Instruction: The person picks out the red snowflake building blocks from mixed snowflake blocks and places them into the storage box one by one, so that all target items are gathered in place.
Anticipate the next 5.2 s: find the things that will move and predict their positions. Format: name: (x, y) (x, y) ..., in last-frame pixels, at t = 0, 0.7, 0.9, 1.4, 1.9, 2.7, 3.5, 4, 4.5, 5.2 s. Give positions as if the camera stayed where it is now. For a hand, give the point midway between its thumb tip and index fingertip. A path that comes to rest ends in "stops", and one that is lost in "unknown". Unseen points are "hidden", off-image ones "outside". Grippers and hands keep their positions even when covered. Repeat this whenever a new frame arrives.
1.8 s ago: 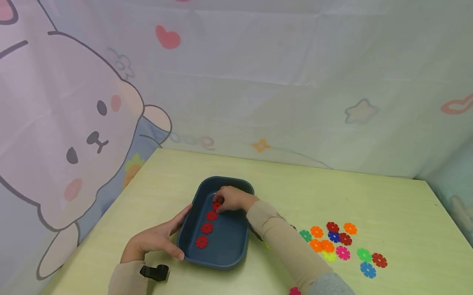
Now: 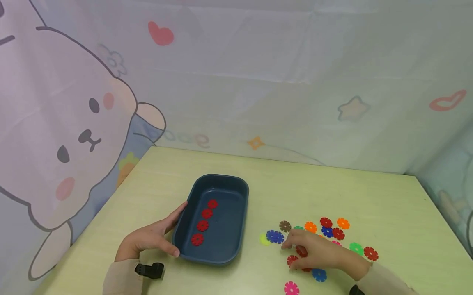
red snowflake block: (293, 261) (293, 261) (293, 261) (294, 261) (294, 261) (293, 259) (295, 259) (292, 254) (278, 233) (234, 214)
right hand: (280, 252) (285, 257) (285, 258) (286, 257) (286, 257) (283, 256) (285, 256) (283, 252) (272, 232) (232, 213)

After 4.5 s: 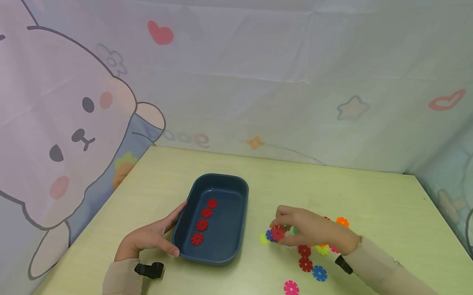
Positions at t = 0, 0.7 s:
red snowflake block: (278, 233) (233, 214)
right hand: (271, 232) (232, 213)

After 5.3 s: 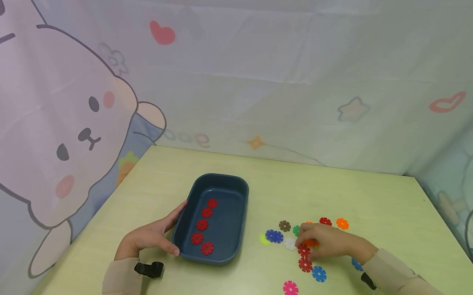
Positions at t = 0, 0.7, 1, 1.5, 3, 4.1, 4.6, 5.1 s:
red snowflake block: (304, 250) (303, 248) (303, 248) (303, 247) (303, 246) (303, 246) (299, 238) (279, 215)
right hand: (295, 248) (294, 246) (293, 246) (294, 245) (294, 244) (296, 243) (292, 235) (273, 215)

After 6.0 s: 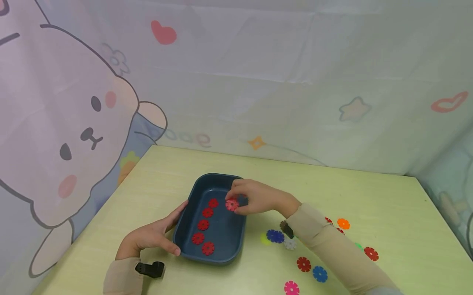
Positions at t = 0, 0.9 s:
red snowflake block: (232, 204) (215, 228)
right hand: (230, 203) (216, 223)

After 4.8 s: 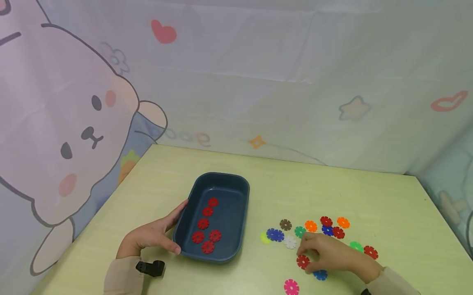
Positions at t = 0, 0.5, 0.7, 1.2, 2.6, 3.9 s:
red snowflake block: (303, 261) (303, 261) (303, 261) (304, 262) (289, 236) (225, 202)
right hand: (293, 258) (295, 258) (295, 258) (295, 258) (283, 234) (224, 202)

